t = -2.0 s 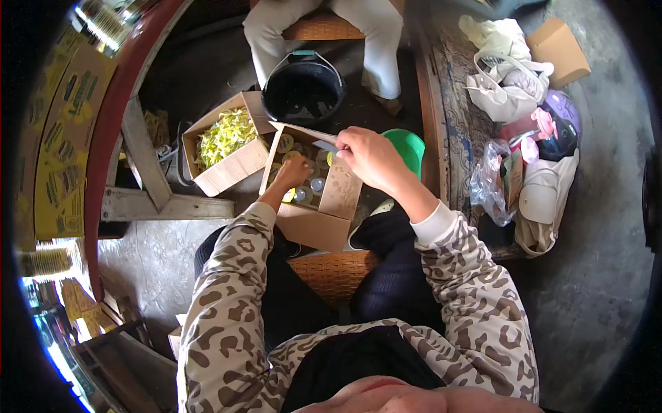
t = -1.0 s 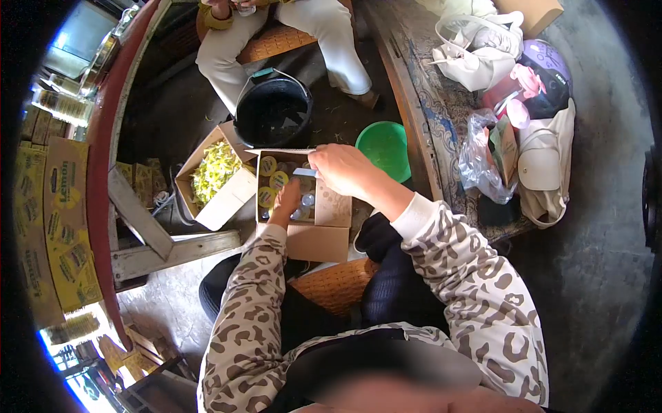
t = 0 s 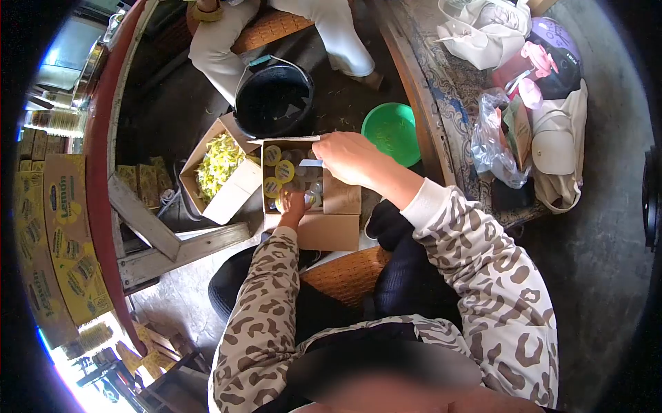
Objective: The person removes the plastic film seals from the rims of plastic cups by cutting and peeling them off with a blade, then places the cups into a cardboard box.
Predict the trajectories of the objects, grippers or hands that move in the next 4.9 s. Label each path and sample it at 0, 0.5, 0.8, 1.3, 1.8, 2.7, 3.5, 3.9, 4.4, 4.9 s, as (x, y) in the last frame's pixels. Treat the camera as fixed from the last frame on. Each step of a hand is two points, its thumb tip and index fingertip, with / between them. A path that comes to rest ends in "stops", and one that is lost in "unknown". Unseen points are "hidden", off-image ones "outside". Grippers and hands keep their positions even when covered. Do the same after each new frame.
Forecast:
small metal blade: (311, 163) (308, 157) (287, 115) (276, 128) (267, 176) hidden hidden hidden (260, 184) (257, 171)
clear plastic cup with yellow rim: (307, 198) (284, 183) (230, 161) (275, 172) (288, 199) (259, 194) (264, 196) (263, 195) (259, 194) (257, 189)
yellow lemon-print film seal: hidden (298, 183) (249, 140) (275, 148) (284, 187) (257, 188) (262, 189) (260, 188) (257, 188) (254, 183)
left hand: (309, 206)/(304, 192) (275, 188)/(262, 184) (213, 183)/(220, 169) (279, 207)/(274, 170) (311, 219)/(303, 185) (286, 204)/(255, 173) (288, 199)/(257, 175) (286, 198)/(257, 174) (281, 197)/(252, 174) (280, 199)/(251, 168)
right hand: (327, 161)/(328, 158) (324, 156)/(324, 152) (299, 130)/(301, 124) (292, 141)/(287, 137) (279, 178)/(275, 174) (272, 193)/(254, 199) (272, 203)/(257, 203) (272, 201)/(259, 199) (277, 184)/(262, 181) (279, 161)/(263, 161)

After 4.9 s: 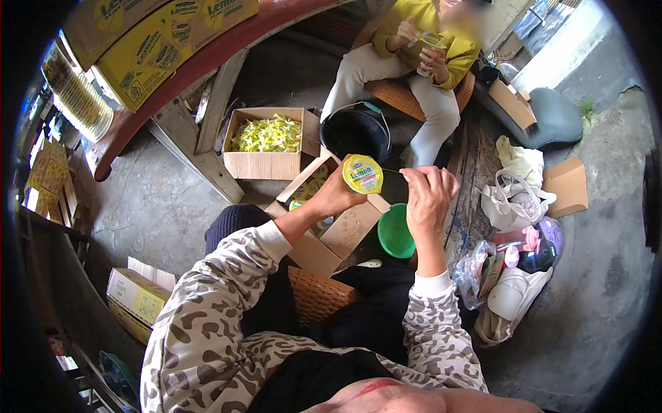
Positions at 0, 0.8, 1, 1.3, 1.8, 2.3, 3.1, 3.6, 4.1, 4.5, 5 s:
small metal blade: (393, 171) (375, 182) (372, 181) (373, 182) (373, 185) (373, 185) (373, 188) (377, 186) (398, 180) (365, 217) (371, 215)
clear plastic cup with yellow rim: (360, 179) (364, 181) (365, 181) (367, 182) (367, 185) (368, 186) (369, 188) (367, 183) (353, 166) (346, 151) (347, 144)
yellow lemon-print film seal: (363, 174) (367, 178) (368, 178) (369, 179) (369, 181) (371, 183) (372, 185) (369, 180) (357, 160) (351, 141) (356, 130)
left hand: (369, 197)/(369, 165) (372, 197)/(369, 165) (370, 196)/(367, 162) (371, 199)/(369, 166) (371, 202)/(368, 167) (374, 202)/(370, 169) (377, 204)/(371, 171) (374, 199)/(368, 166) (363, 178)/(355, 150) (356, 158)/(350, 137) (364, 136)/(357, 136)
right hand: (410, 179)/(406, 171) (384, 187)/(381, 178) (383, 188)/(379, 178) unknown

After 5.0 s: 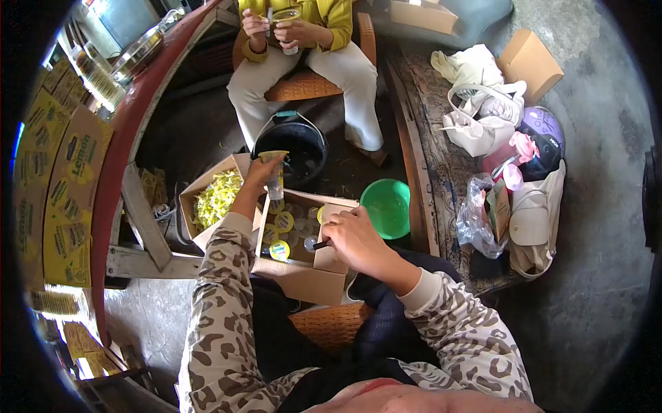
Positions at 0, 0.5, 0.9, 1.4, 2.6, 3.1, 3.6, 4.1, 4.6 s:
small metal blade: (321, 245) (322, 248) (323, 250) (324, 249) (324, 249) (324, 250) (324, 250) (323, 248) (318, 214)
clear plastic cup with yellow rim: (274, 173) (274, 169) (279, 165) (280, 172) (278, 174) (275, 159) (277, 165) (254, 147) (247, 213)
yellow lemon-print film seal: (273, 155) (275, 156) (282, 156) (284, 171) (281, 173) (279, 156) (282, 163) (255, 126) (244, 202)
left hand: (283, 155)/(279, 158) (275, 157)/(279, 162) (277, 160)/(281, 163) (280, 179)/(274, 168) (275, 181)/(271, 171) (274, 169)/(268, 158) (273, 171)/(266, 160) (252, 165)/(245, 151) (274, 232)/(261, 201)
right hand: (334, 241)/(331, 240) (338, 243)/(333, 244) (335, 243)/(334, 245) (336, 242)/(335, 242) (335, 243)/(334, 244) (334, 242)/(333, 242) (334, 243)/(334, 242) (332, 240)/(329, 239) (331, 215)/(327, 212)

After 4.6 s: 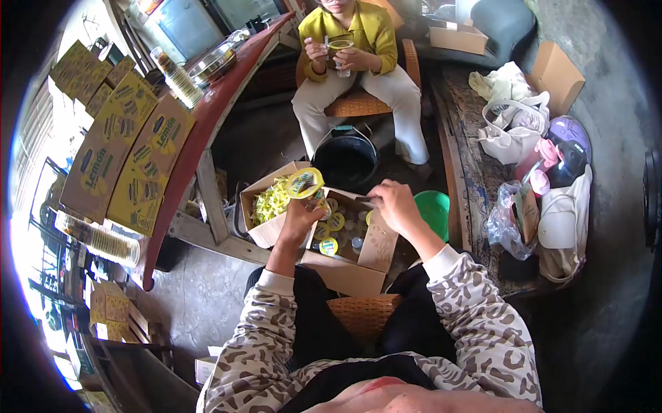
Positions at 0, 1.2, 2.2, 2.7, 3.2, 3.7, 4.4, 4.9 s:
small metal blade: (364, 199) (344, 194) (350, 197) (344, 196) (354, 196) (346, 195) (354, 193) (344, 196)
clear plastic cup with yellow rim: (306, 192) (327, 199) (331, 200) (328, 204) (332, 205) (330, 206) (332, 199) (328, 205)
yellow lemon-print film seal: (305, 183) (329, 192) (336, 190) (331, 191) (340, 192) (336, 189) (341, 186) (332, 189)
left hand: (326, 209)/(319, 185) (339, 207)/(324, 185) (340, 208)/(330, 187) (346, 214)/(339, 193) (346, 214)/(339, 192) (341, 210)/(339, 196) stops
right hand: (374, 201)/(371, 198) (362, 198)/(358, 193) (363, 198)/(360, 195) (362, 199)/(358, 195) (364, 195)/(360, 193) (359, 199)/(356, 196) (369, 193)/(363, 190) (359, 200)/(356, 196)

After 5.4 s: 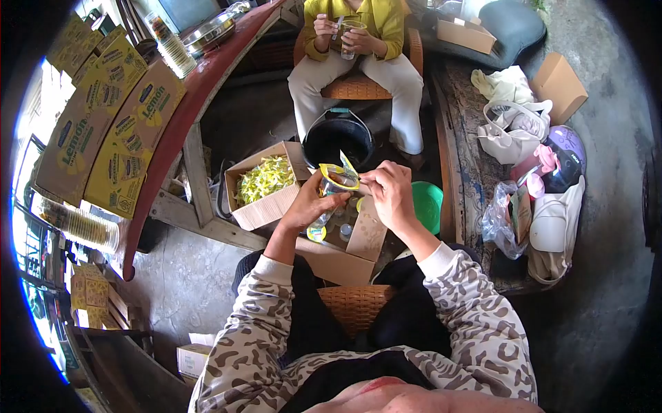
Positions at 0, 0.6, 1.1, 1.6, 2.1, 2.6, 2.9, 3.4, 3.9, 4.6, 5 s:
yellow lemon-print film seal: (344, 169) (338, 175) (342, 172) (336, 179) (335, 181) (338, 175) (339, 179) (341, 170) (347, 167) hidden hidden
left hand: (346, 193)/(340, 178) (343, 194)/(339, 181) (347, 198)/(340, 178) (342, 197)/(341, 182) (343, 202)/(340, 186) (339, 195)/(333, 172) (345, 204)/(342, 177) (344, 201)/(341, 183) (340, 196)/(336, 176) (342, 205)/(338, 188) (342, 206)/(340, 191)

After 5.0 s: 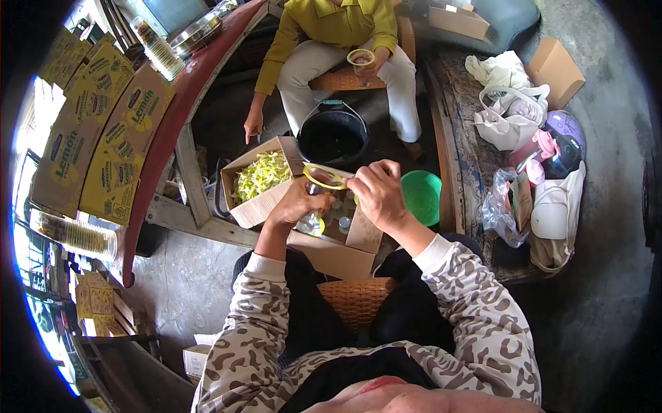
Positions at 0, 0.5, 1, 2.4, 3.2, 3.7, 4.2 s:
clear plastic cup with yellow rim: (320, 190) (318, 194) (320, 198) (285, 153) (289, 149) (276, 146) (271, 143)
left hand: (334, 199)/(332, 184) (331, 203)/(334, 191) (326, 205)/(337, 192) (302, 162)/(283, 139) (304, 159)/(280, 142) (294, 156)/(269, 137) (285, 151)/(258, 138)
right hand: (354, 185)/(349, 183) (352, 185)/(347, 185) (352, 184)/(350, 184) (383, 204)/(385, 201) (362, 203)/(362, 197) (292, 185)/(291, 182) (318, 171)/(315, 166)

